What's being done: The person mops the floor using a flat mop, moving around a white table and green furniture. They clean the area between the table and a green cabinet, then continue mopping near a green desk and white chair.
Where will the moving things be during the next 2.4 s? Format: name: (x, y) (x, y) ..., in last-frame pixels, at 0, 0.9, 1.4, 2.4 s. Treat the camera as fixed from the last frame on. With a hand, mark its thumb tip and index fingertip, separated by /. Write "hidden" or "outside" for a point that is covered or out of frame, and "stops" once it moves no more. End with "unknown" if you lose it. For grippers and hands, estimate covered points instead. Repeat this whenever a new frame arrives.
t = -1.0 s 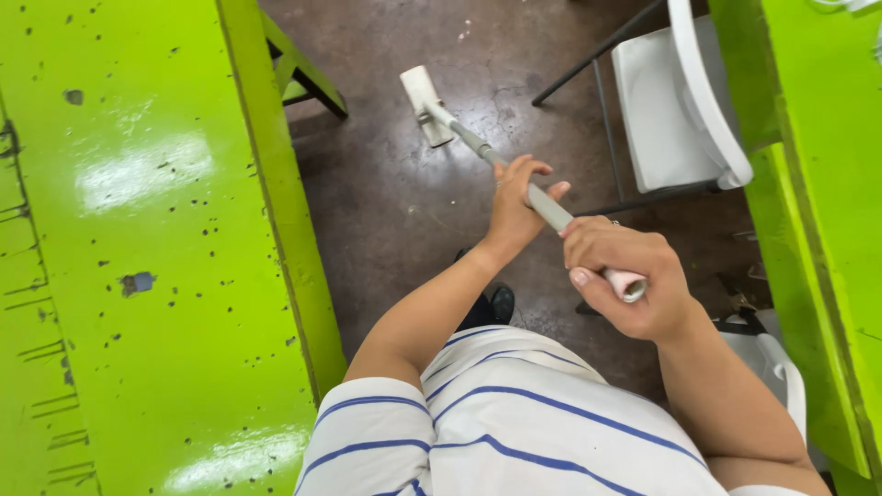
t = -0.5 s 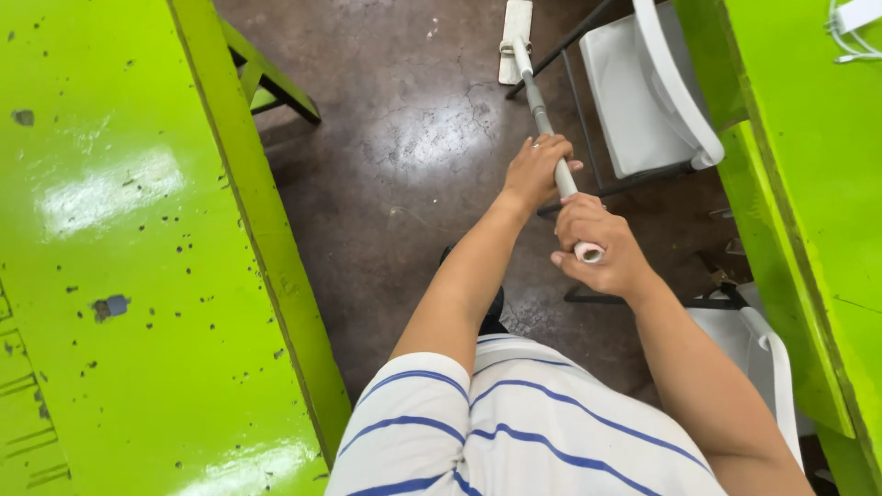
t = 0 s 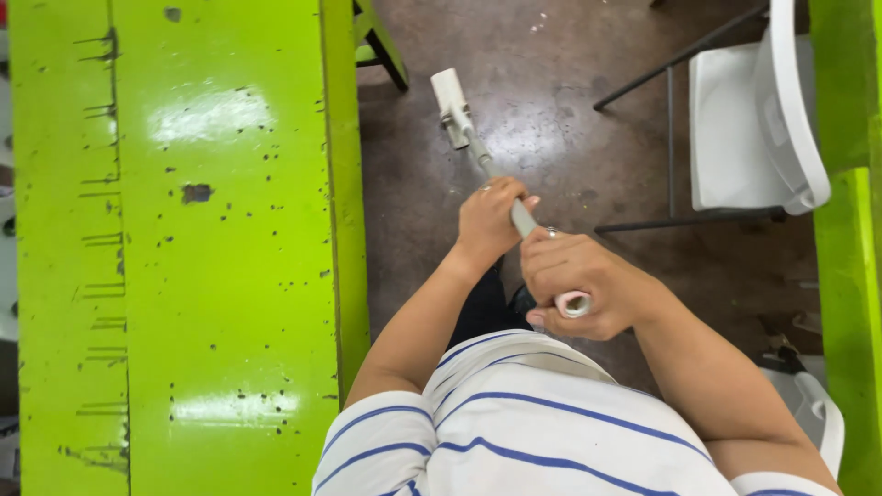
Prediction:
flat mop with grey handle: (496, 179) (400, 213) (435, 276) (683, 368)
left hand: (535, 203)/(520, 204) (428, 211)/(420, 215) (476, 271)/(457, 271) (700, 370)/(673, 363)
right hand: (523, 317)/(557, 315) (424, 279)/(429, 278) (485, 358)/(488, 361) outside

